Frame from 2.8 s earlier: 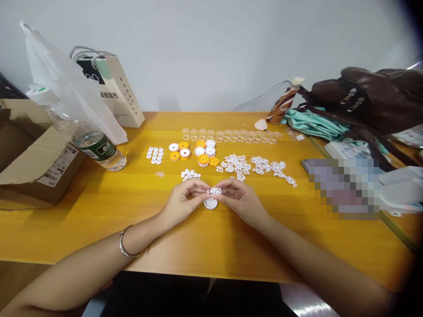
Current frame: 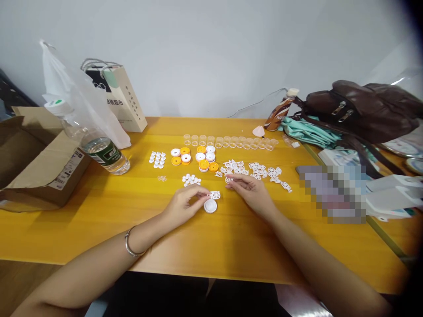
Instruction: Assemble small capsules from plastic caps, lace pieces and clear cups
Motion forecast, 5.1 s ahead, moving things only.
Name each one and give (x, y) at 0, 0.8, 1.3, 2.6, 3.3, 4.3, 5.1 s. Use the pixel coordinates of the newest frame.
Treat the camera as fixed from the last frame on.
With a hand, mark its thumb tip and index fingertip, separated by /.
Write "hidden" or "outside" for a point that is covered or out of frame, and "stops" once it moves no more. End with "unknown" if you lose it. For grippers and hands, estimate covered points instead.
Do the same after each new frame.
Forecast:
white lace piece: (229, 180) (230, 184) (227, 187) (219, 195) (216, 199) hidden hidden
left hand: (207, 198)/(210, 196) (207, 198)/(210, 196) (207, 198)/(211, 196) (207, 201)/(212, 198) (206, 201)/(211, 200) (216, 213)/(215, 200) (215, 212)/(215, 193)
right hand: (229, 182)/(227, 178) (230, 183)/(227, 180) (229, 186)/(225, 182) (220, 199)/(217, 193) (218, 204)/(219, 200) (221, 202)/(213, 198) (220, 205)/(211, 202)

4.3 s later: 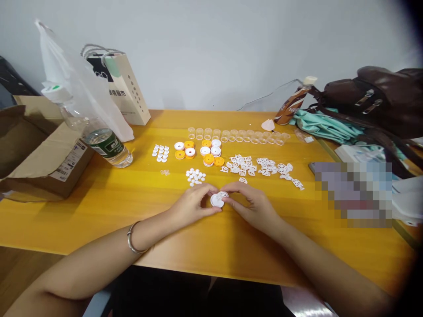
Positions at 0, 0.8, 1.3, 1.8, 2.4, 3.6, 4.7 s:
white and teal cap: (217, 201) (216, 200) (217, 200) (217, 201) (217, 192) (219, 195) (219, 192)
white lace piece with stem: (222, 196) (219, 197) (218, 198) (218, 198) (217, 189) (216, 192) (219, 182)
left hand: (221, 210)/(220, 196) (220, 209)/(221, 188) (220, 209)/(221, 187) (220, 210)/(223, 188) (219, 203)/(215, 181) (214, 194)/(218, 190) (192, 136)/(193, 126)
right hand: (227, 199)/(218, 194) (225, 201)/(216, 198) (225, 201)/(215, 202) (223, 201)/(218, 200) (217, 202)/(216, 187) (217, 204)/(215, 189) (221, 196)/(216, 183)

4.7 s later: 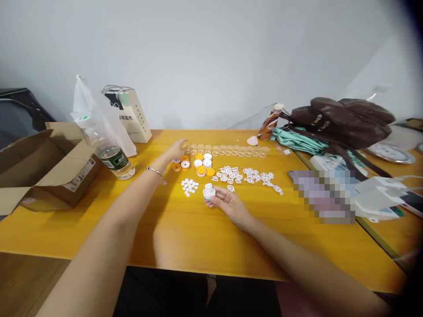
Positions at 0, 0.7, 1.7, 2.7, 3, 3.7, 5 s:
clear plastic cup: (185, 146) (205, 181) (204, 190) (206, 190) (205, 190) (204, 191) (207, 189)
left hand: (188, 151)/(189, 142) (204, 187)/(206, 176) (205, 196)/(203, 188) (205, 195)/(202, 190) (207, 196)/(204, 185) (207, 196)/(201, 193) (199, 187)/(209, 182)
right hand: (210, 198)/(206, 189) (210, 202)/(207, 192) (206, 206)/(206, 198) (205, 205)/(209, 198) (205, 206)/(208, 199) (205, 206)/(210, 198) (209, 202)/(208, 197)

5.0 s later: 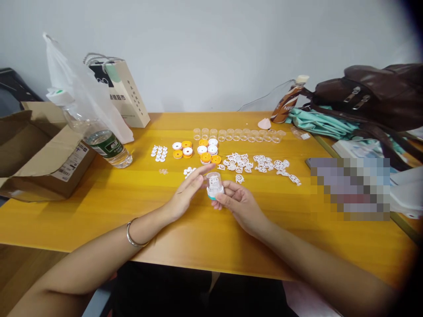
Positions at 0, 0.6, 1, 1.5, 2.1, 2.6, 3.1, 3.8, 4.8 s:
white and teal cap: (215, 194) (214, 195) (215, 195) (214, 196) (214, 196) (214, 204) (215, 197) (216, 192) (214, 191)
white lace piece with stem: (214, 183) (212, 184) (213, 184) (212, 184) (210, 185) (211, 192) (212, 184) (213, 182) (214, 187)
clear plastic cup: (213, 180) (212, 181) (213, 182) (211, 183) (210, 183) (210, 190) (212, 182) (212, 180) (214, 185)
left hand: (204, 178)/(215, 172) (204, 180)/(213, 174) (208, 185)/(216, 178) (210, 186)/(215, 178) (213, 190)/(215, 179) (211, 194)/(221, 188) (212, 194)/(222, 185) (216, 191)/(216, 188) (214, 195)/(220, 185)
right hand: (215, 196)/(213, 189) (214, 197)/(213, 190) (214, 197)/(212, 190) (214, 196)/(211, 191) (213, 197)/(212, 192) (214, 204)/(210, 201) (220, 194)/(212, 194) (217, 195)/(210, 194) (215, 197)/(209, 184)

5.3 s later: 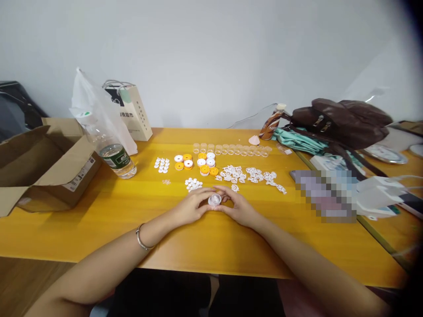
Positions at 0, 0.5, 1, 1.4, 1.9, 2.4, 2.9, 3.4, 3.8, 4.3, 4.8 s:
white and teal cap: (214, 203) (218, 201) (293, 152) (287, 153) (281, 156) stops
white lace piece with stem: (214, 200) (219, 197) (287, 151) (281, 153) (286, 152) stops
clear plastic cup: (214, 199) (219, 196) (286, 151) (280, 153) (287, 151) stops
small white plug: (157, 166) (157, 166) (157, 166) (157, 166) (157, 166) (157, 166) (162, 168) (187, 181) (214, 193) (219, 201) (219, 201)
left hand: (216, 207)/(223, 196) (215, 211)/(218, 194) (214, 210)/(216, 196) (214, 210)/(216, 196) (216, 212)/(218, 197) (155, 161)/(155, 158) (163, 169)/(163, 169) (176, 166)/(179, 165) (215, 195)/(218, 190) (212, 191)/(214, 188) (187, 167)/(189, 166)
right hand: (215, 206)/(212, 188) (221, 205)/(215, 193) (284, 155)/(293, 152) (279, 156)/(289, 153) (231, 184)/(227, 176) (229, 189)/(230, 193) (230, 187)/(232, 191) (234, 185)/(234, 189) (234, 189)/(232, 192) (227, 197)/(226, 199) (227, 196)/(227, 200)

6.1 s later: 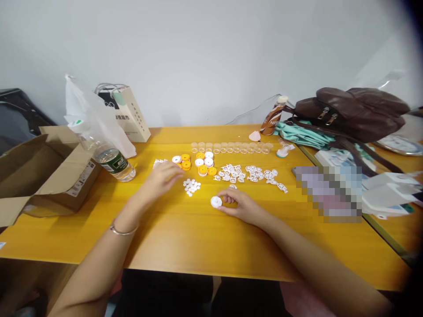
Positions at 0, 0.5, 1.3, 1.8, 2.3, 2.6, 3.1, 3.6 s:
left hand: (179, 177)/(183, 176) (165, 186)/(166, 185) (166, 186)/(167, 186) (213, 200)/(211, 199) (213, 202)/(213, 203) (213, 204)/(214, 200) (213, 207)/(215, 197) (209, 199)/(214, 195)

